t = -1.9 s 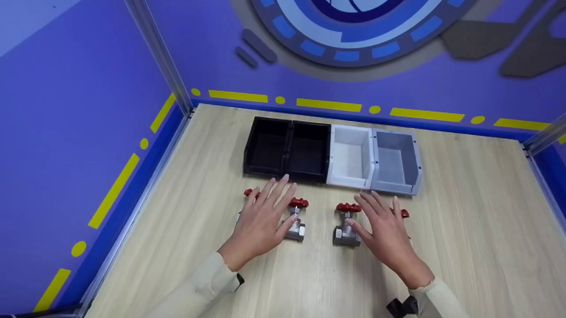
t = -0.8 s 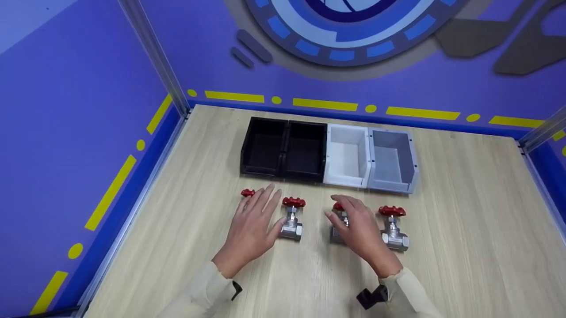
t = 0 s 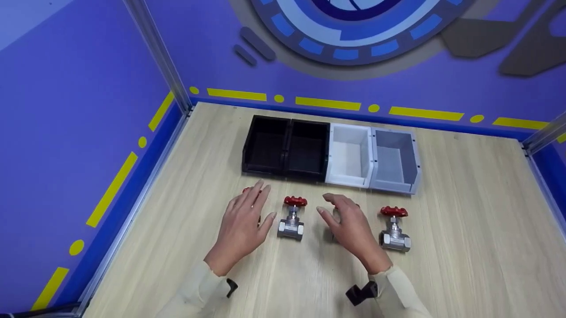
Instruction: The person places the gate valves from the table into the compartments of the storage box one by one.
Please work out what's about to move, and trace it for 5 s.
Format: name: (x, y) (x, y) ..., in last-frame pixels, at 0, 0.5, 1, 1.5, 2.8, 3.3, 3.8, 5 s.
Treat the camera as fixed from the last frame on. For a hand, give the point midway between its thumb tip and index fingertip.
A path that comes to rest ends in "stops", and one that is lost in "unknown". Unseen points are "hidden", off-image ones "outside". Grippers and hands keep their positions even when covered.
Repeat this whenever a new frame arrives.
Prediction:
left hand: (275, 203) (266, 203) (261, 205) (255, 209) (254, 221) stops
right hand: (323, 206) (306, 206) (286, 208) (268, 221) (261, 227) stops

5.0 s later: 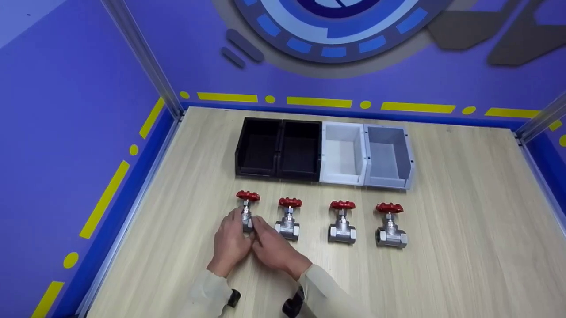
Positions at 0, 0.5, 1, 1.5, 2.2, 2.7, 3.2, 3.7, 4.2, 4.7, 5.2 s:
steel gate valve with red handwheel: (246, 214) (245, 213) (245, 211) (245, 206) (247, 197) (249, 191) (248, 185) (249, 180) (250, 175) (252, 170) (252, 165)
left hand: (251, 222) (250, 222) (251, 220) (251, 213) (252, 206) (255, 199) (253, 194) (255, 187) (255, 183) (257, 178) (257, 175)
right hand: (256, 228) (256, 228) (256, 226) (257, 221) (259, 214) (263, 208) (261, 202) (263, 196) (263, 193) (265, 185) (265, 178)

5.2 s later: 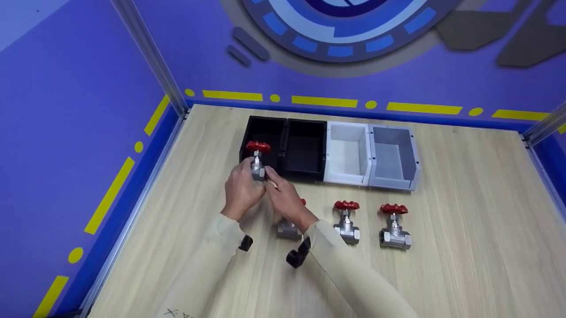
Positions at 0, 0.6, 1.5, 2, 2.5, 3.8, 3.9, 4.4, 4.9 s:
steel gate valve with red handwheel: (256, 163) (258, 157) (260, 151) (261, 149) (262, 148) stops
left hand: (262, 173) (264, 166) (264, 159) (263, 155) (263, 153) unknown
right hand: (269, 177) (270, 169) (269, 163) (268, 161) stops

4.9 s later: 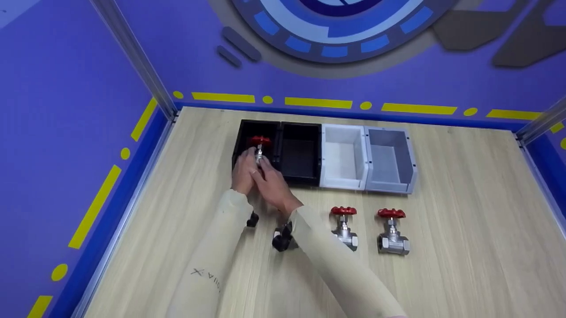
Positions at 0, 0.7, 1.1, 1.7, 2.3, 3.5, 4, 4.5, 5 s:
left hand: (259, 156) (265, 168) (273, 176) (277, 195) (283, 213) (285, 235) (285, 239) (284, 238) (288, 232)
right hand: (259, 166) (270, 170) (282, 178) (295, 193) (299, 202) (296, 210) (296, 210) (295, 209) (297, 201)

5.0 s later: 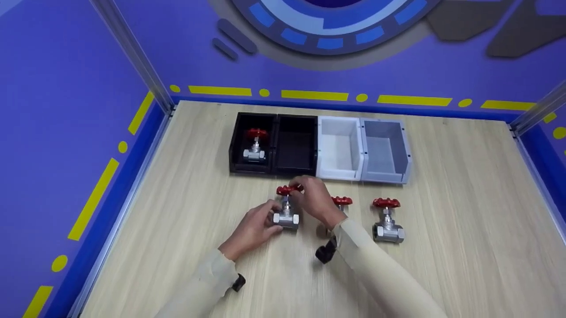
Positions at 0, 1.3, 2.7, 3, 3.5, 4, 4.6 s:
steel gate valve with red handwheel: (287, 210) (290, 190) (293, 172) (294, 168) (295, 162) (296, 157) (296, 152)
left hand: (285, 222) (287, 204) (290, 185) (290, 181) (291, 176) (292, 171) (293, 164)
right hand: (294, 192) (297, 173) (302, 157) (303, 152) (303, 147) (303, 143) (303, 138)

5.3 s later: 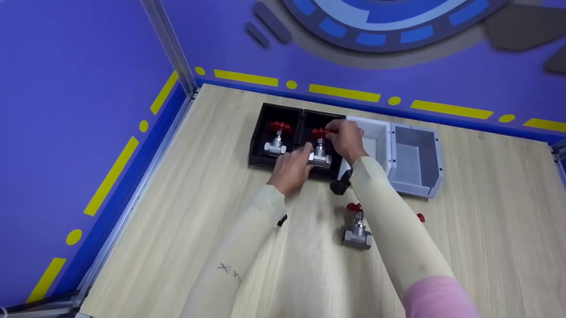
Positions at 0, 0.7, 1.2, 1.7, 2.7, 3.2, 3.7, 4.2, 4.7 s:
left hand: (314, 163) (310, 158) (310, 161) (313, 161) (319, 167) (321, 172) (340, 203) (355, 232) (360, 241)
right hand: (329, 135) (329, 136) (328, 136) (327, 135) (326, 136) (331, 142) (344, 155) (356, 178) (363, 195)

